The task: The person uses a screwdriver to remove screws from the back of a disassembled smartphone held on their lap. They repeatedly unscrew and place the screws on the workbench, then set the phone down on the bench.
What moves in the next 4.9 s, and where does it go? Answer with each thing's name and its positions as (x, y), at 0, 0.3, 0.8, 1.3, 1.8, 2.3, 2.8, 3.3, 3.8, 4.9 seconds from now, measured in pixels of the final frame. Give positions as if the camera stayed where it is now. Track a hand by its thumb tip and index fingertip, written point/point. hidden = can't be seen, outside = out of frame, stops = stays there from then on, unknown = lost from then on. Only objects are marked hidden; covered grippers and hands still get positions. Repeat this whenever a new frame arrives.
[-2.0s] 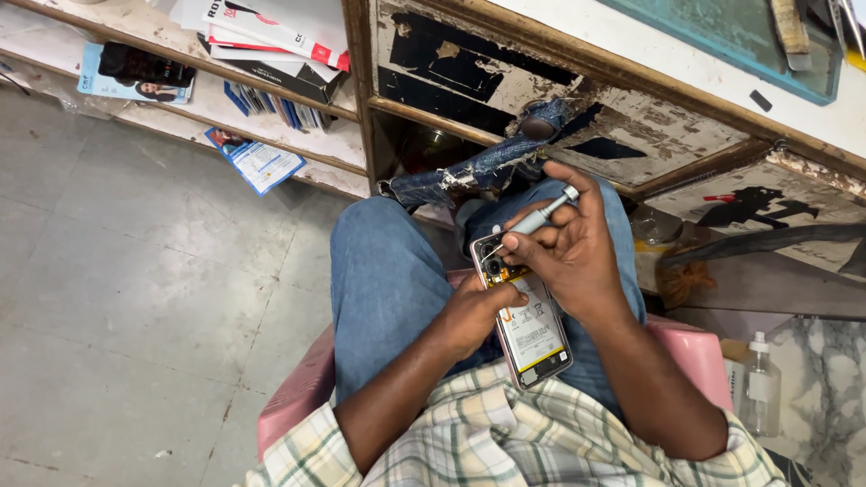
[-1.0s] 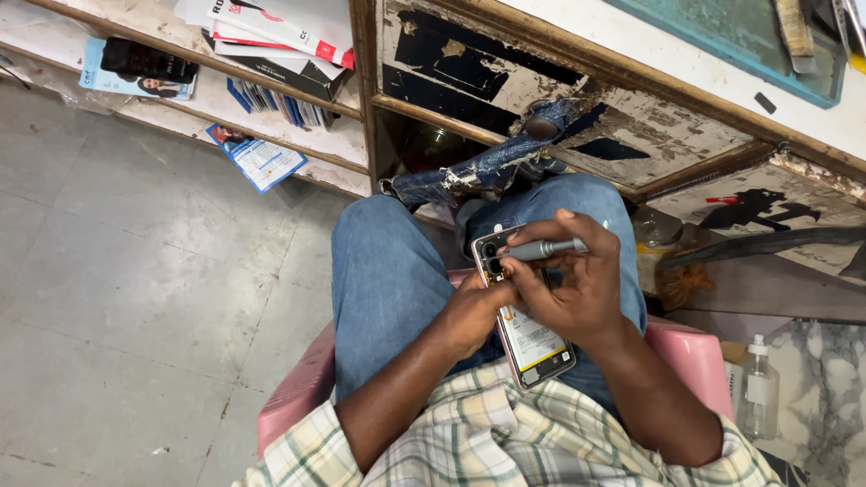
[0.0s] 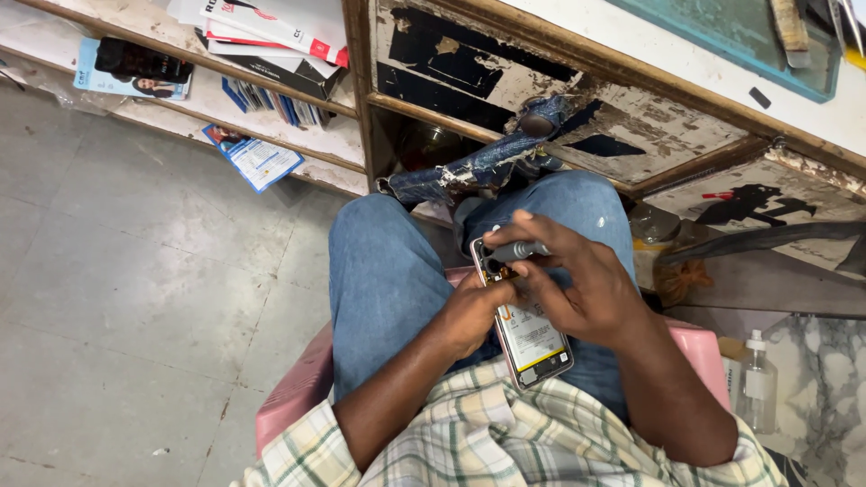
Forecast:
grey precision screwdriver: (513, 252) (518, 248) (507, 255) (517, 257) (528, 251) stops

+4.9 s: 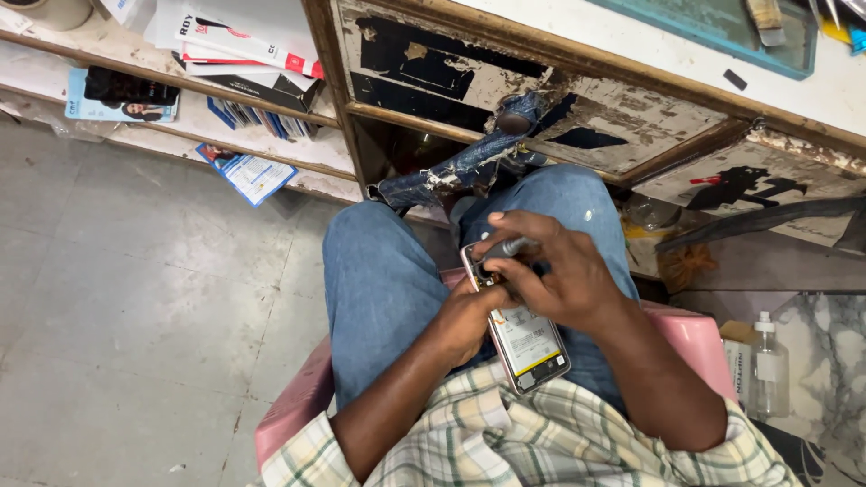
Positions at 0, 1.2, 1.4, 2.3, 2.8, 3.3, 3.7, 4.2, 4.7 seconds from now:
opened smartphone with exposed battery: (516, 314) (516, 311) (515, 311) (515, 313) (515, 317) (510, 297) (483, 262) (461, 243) (539, 321)
grey precision screwdriver: (503, 250) (515, 241) (514, 241) (497, 253) (508, 252) (590, 215) (594, 239) (565, 252) (632, 260)
left hand: (508, 296)/(523, 274) (510, 297)/(525, 279) (510, 297)/(525, 282) (507, 295)/(523, 278) (510, 300)/(525, 280) (506, 297)/(527, 252) (486, 262)/(485, 187) (465, 242)/(446, 163) (433, 226)/(537, 254)
right hand: (492, 264)/(499, 210) (491, 256)/(521, 196) (492, 254)/(523, 195) (494, 268)/(498, 222) (491, 267)/(501, 221) (566, 222)/(601, 153) (557, 237)/(547, 230) (538, 256)/(534, 273) (607, 281)/(591, 280)

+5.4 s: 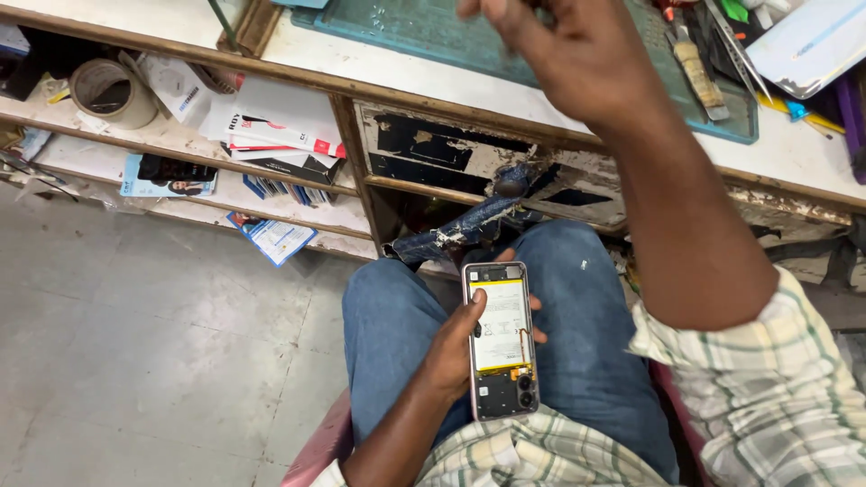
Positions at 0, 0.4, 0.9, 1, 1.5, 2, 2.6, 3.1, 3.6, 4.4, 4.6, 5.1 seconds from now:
opened smartphone with exposed battery: (501, 341) (508, 346) (515, 344) (513, 343) (508, 349) (507, 356) (512, 362) stops
grey precision screwdriver: hidden hidden hidden hidden (590, 97) (560, 250) (532, 256) stops
left hand: (478, 287)/(510, 258) (469, 287)/(510, 263) (512, 303)/(520, 264) (500, 293)/(518, 262) (469, 290)/(517, 269) (508, 323)/(520, 276) (513, 328)/(529, 313) stops
right hand: (492, 20)/(498, 44) outside outside unknown

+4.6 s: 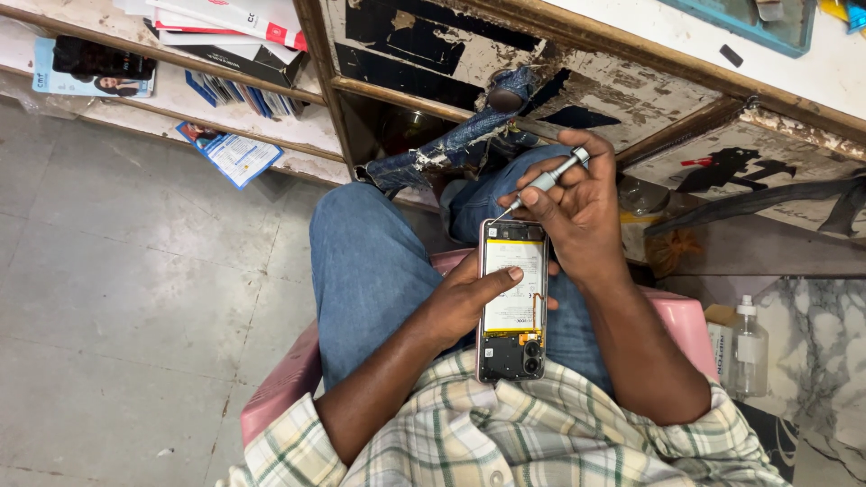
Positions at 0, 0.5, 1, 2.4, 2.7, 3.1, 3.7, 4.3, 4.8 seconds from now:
grey precision screwdriver: (541, 184) (542, 182) (546, 181) (523, 214) (528, 214) (534, 208) (531, 209) (566, 160) hidden
left hand: (517, 268)/(536, 249) (518, 268)/(535, 247) (520, 270)/(534, 244) (518, 266)/(533, 260) (520, 269)/(538, 264) (519, 270)/(534, 261) (520, 269)/(535, 260) (521, 265)/(538, 237) (525, 260)/(537, 213)
right hand: (526, 191)/(562, 136) (523, 188)/(561, 134) (526, 185)/(566, 131) (516, 229)/(529, 177) (509, 230)/(529, 175) (515, 235)/(535, 169) (526, 222)/(543, 160) (539, 160)/(591, 90) unknown

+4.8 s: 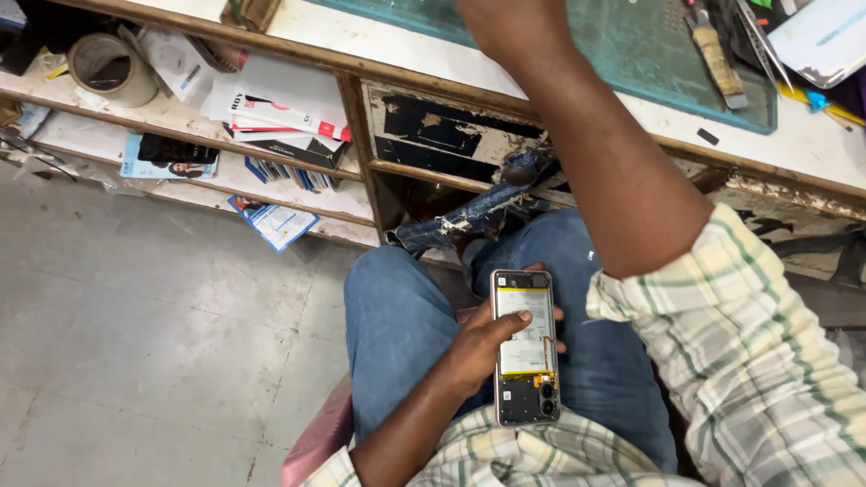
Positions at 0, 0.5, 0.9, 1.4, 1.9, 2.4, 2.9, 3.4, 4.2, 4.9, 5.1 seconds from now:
opened smartphone with exposed battery: (525, 346) (524, 346) (522, 344) (510, 336) (513, 339) (511, 340) (507, 338) (507, 338) (509, 340) (513, 345) (518, 348)
grey precision screwdriver: hidden hidden hidden (583, 223) (578, 243) (577, 242) (582, 239) (580, 239) (578, 248) (562, 265) (571, 270)
left hand: (529, 312)/(539, 269) (528, 313)/(540, 269) (525, 315)/(536, 267) (509, 306)/(522, 256) (513, 309)/(523, 257) (512, 307)/(521, 257) (507, 308)/(520, 258) (507, 308)/(519, 257) (510, 311)/(519, 259) (513, 315)/(526, 269) (516, 316)/(530, 275)

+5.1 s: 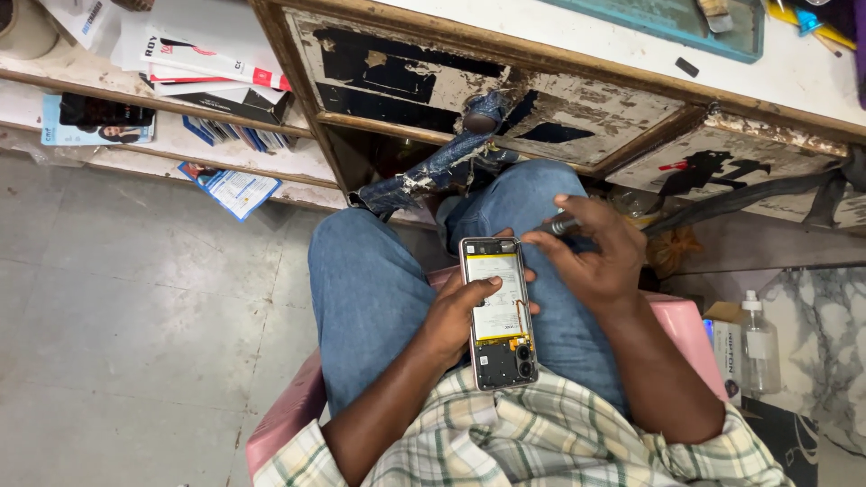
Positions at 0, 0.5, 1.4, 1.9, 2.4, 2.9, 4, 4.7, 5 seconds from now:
left hand: (495, 280)/(509, 235) (491, 277)/(504, 236) (489, 277)/(505, 240) (487, 279)/(501, 236) (486, 278)/(499, 235) (485, 276)/(500, 239) (490, 270)/(500, 217) stops
right hand: (532, 233)/(555, 190) (535, 233)/(552, 185) (530, 232)/(549, 183) (531, 231)/(552, 179) (532, 231)/(549, 181) (530, 233)/(545, 182) outside outside outside

